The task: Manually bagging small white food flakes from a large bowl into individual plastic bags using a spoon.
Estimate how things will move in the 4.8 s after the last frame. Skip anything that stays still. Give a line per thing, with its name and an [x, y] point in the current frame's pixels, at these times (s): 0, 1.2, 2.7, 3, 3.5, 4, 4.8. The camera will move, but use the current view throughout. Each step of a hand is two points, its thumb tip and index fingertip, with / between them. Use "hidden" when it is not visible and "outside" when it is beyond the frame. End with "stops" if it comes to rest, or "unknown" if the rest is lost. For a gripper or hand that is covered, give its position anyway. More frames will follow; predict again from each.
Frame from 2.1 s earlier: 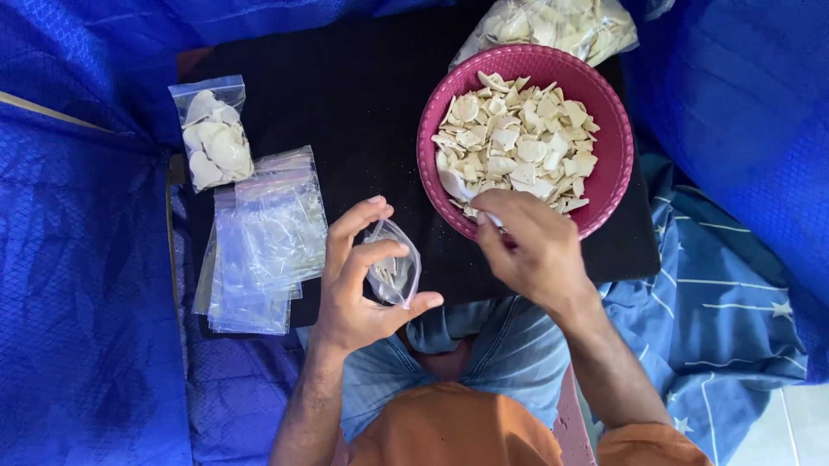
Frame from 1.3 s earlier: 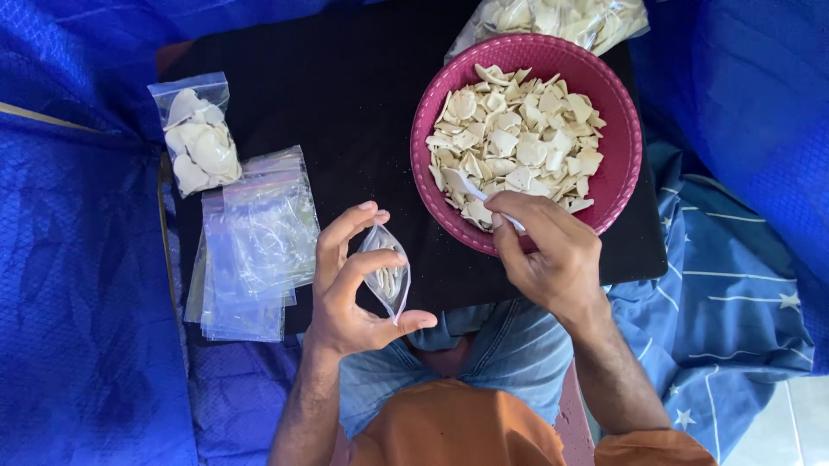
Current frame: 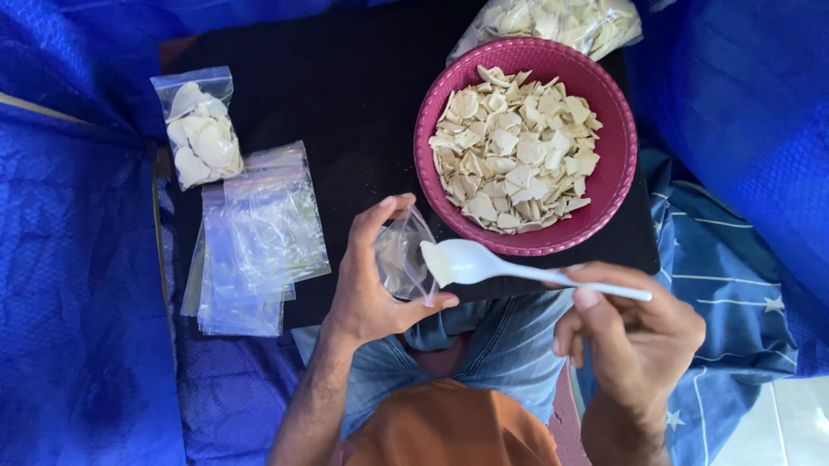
white plastic spoon: [525, 272] [429, 274] [484, 298] [482, 296] [482, 293] [482, 285] [492, 289]
small clear zip bag, partly filled: [405, 256] [406, 270] [459, 293] stops
left hand: [454, 299]/[390, 202] [365, 261]/[344, 227] [400, 268]/[445, 257] [407, 274]/[431, 248] [405, 274]/[431, 261] [415, 275]/[428, 251] [396, 257]/[423, 251]
right hand: [587, 295]/[585, 279] [458, 280]/[449, 270] [524, 345]/[517, 327] [525, 343]/[516, 327] [528, 343]/[518, 322] [513, 317]/[512, 291] [509, 314]/[511, 289]

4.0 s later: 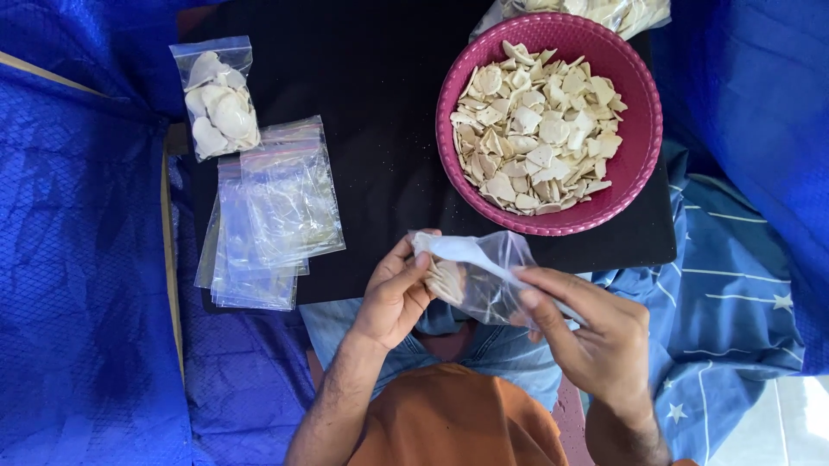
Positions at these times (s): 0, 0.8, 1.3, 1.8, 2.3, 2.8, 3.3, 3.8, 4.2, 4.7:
white plastic spoon: [492, 268] [503, 272] [507, 260] [456, 271] [587, 234] [588, 173] [543, 194] [530, 196] [522, 202] [522, 192]
small clear zip bag, partly filled: [474, 274] [469, 278] [475, 267] [426, 264] [444, 250] [424, 246] [385, 207] [423, 215] [417, 210] [419, 203]
left hand: [422, 259]/[435, 234] [402, 240]/[429, 235] [405, 248]/[396, 209] [466, 286]/[437, 197] [463, 273]/[464, 225] [401, 259]/[405, 248] [365, 236]/[371, 196] [422, 264]/[419, 251] [430, 253]/[410, 257] [404, 262]/[416, 238]
right hand: [523, 301]/[523, 274] [519, 298]/[522, 272] [519, 282]/[520, 257] [459, 279]/[449, 264] [615, 244]/[629, 225] [602, 197]/[607, 183] [559, 214]/[560, 199] [535, 216]/[540, 200] [533, 220]/[533, 206] [530, 207]/[533, 193]

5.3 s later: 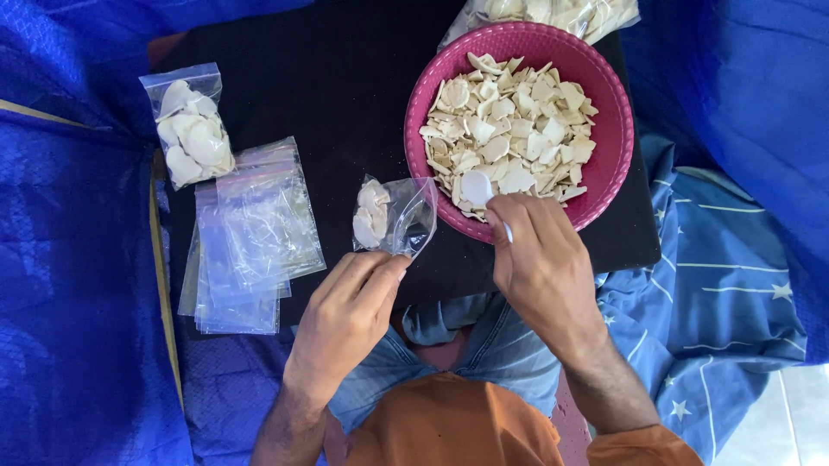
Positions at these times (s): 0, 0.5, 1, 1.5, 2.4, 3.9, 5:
white plastic spoon: [488, 202] [471, 190] [459, 194] [440, 149] [487, 193] [510, 200] [502, 199]
left hand: [394, 277]/[408, 259] [395, 273]/[404, 260] [410, 278]/[412, 269] [405, 284]/[416, 274] [414, 276]/[422, 276] [418, 281]/[422, 279] [419, 281]/[424, 278]
right hand: [494, 218]/[492, 204] [465, 176]/[471, 168] [451, 181]/[459, 170] [444, 173]/[466, 167] [496, 190]/[490, 190] [523, 205]/[522, 196] [513, 202]/[513, 195]

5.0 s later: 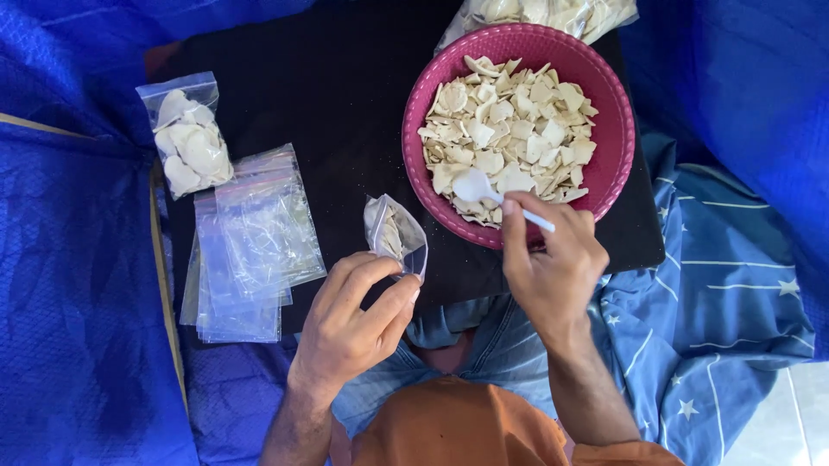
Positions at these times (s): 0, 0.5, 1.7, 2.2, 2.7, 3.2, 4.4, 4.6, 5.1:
white plastic spoon: [499, 199] [486, 193] [486, 268] [454, 266] [469, 308] [481, 317] [497, 345] [492, 332] [486, 330]
small clear zip bag, partly filled: [395, 234] [394, 236] [428, 250] [425, 266] [450, 319] [457, 308] [451, 317] stops
left hand: [416, 283]/[421, 280] [407, 291]/[415, 282] [451, 305]/[458, 301] [466, 336]/[471, 329] [385, 279]/[408, 247] [420, 309]/[424, 264] [406, 299]/[419, 276] [409, 300]/[427, 276] [405, 292]/[426, 280]
right hand: [510, 203]/[510, 195] [496, 203]/[500, 191] [505, 285]/[507, 264] [470, 281]/[473, 264] [501, 323]/[500, 306] [495, 340]/[502, 324] [514, 364]/[517, 350] [506, 355]/[512, 340] [499, 356]/[502, 346]

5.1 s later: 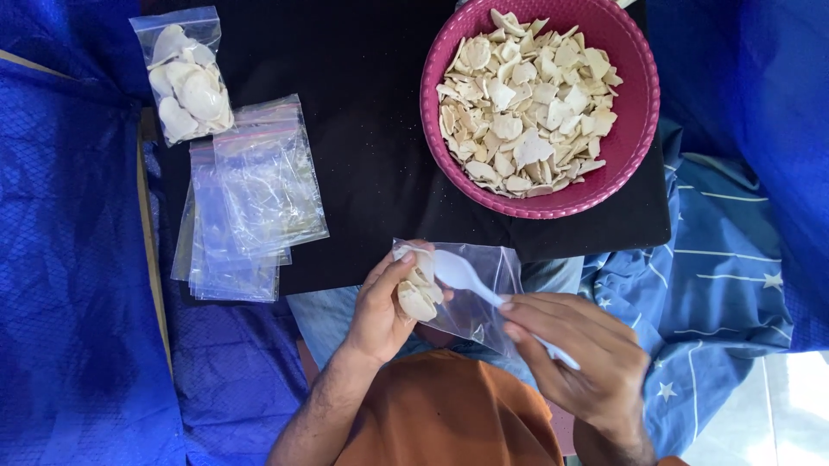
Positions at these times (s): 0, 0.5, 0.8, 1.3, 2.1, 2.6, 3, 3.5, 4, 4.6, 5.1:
white plastic spoon: [495, 299] [487, 298] [496, 297] [492, 288] [504, 289] [492, 293] [503, 285] [525, 279] [512, 288] [493, 276] [480, 266]
small clear zip bag, partly filled: [457, 290] [458, 290] [462, 290] [457, 286] [467, 288] [461, 291] [469, 285] [468, 269] [443, 259] [453, 268] [450, 266]
left hand: [406, 261]/[428, 250] [405, 257]/[432, 243] [403, 257]/[433, 239] [402, 257]/[423, 245] [405, 258]/[430, 252] [407, 256]/[433, 249] [402, 253]/[438, 252] [418, 289]/[416, 250] [391, 259]/[408, 229] [393, 258]/[431, 233] [398, 261]/[429, 232]
right hand: [507, 326]/[512, 315] [498, 326]/[501, 311] [509, 322]/[514, 310] [509, 316]/[514, 302] [521, 321]/[527, 304] [510, 322]/[512, 306] [515, 314]/[525, 299] [533, 298]/[541, 281] [538, 302]/[534, 283] [526, 280]/[523, 268] [511, 281]/[500, 263]

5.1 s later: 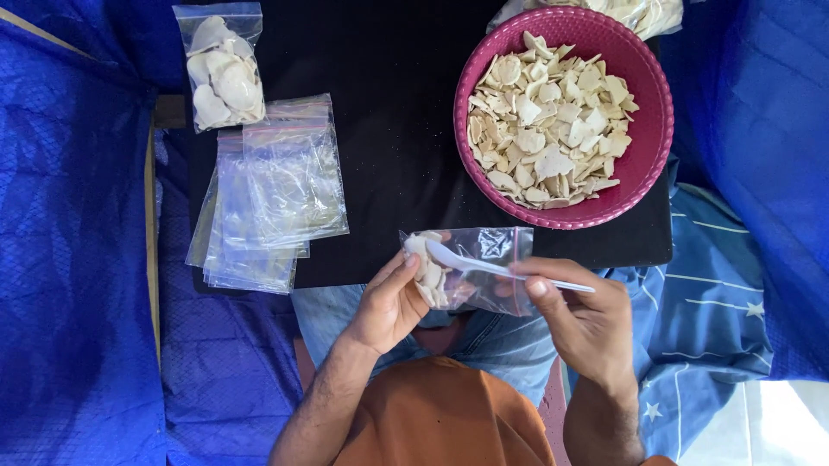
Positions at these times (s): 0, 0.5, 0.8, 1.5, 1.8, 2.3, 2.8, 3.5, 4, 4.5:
white plastic spoon: [499, 271] [473, 226] [429, 216] [610, 176] [645, 197] [575, 190] [533, 184] [528, 194] [530, 192] [540, 186]
small clear zip bag, partly filled: [468, 269] [446, 223] [396, 207] [419, 196] [427, 205] [433, 208] [426, 208] [426, 215] [424, 210] [435, 192]
left hand: [416, 262]/[446, 236] [389, 233]/[337, 186] [452, 277]/[347, 147] [458, 243]/[403, 118] [472, 253]/[430, 139] [475, 256]/[448, 170] [471, 255]/[441, 200] [441, 267]/[448, 227] [430, 264]/[445, 221] [443, 242]/[454, 227]
right hand: [530, 285]/[518, 268] [506, 232]/[489, 220] [435, 222]/[421, 210] [669, 204]/[637, 197] [670, 196]/[669, 200] [596, 200]/[595, 190] [551, 212]/[552, 197] [546, 224]/[549, 206] [547, 217]/[547, 198] [578, 204]/[563, 191]

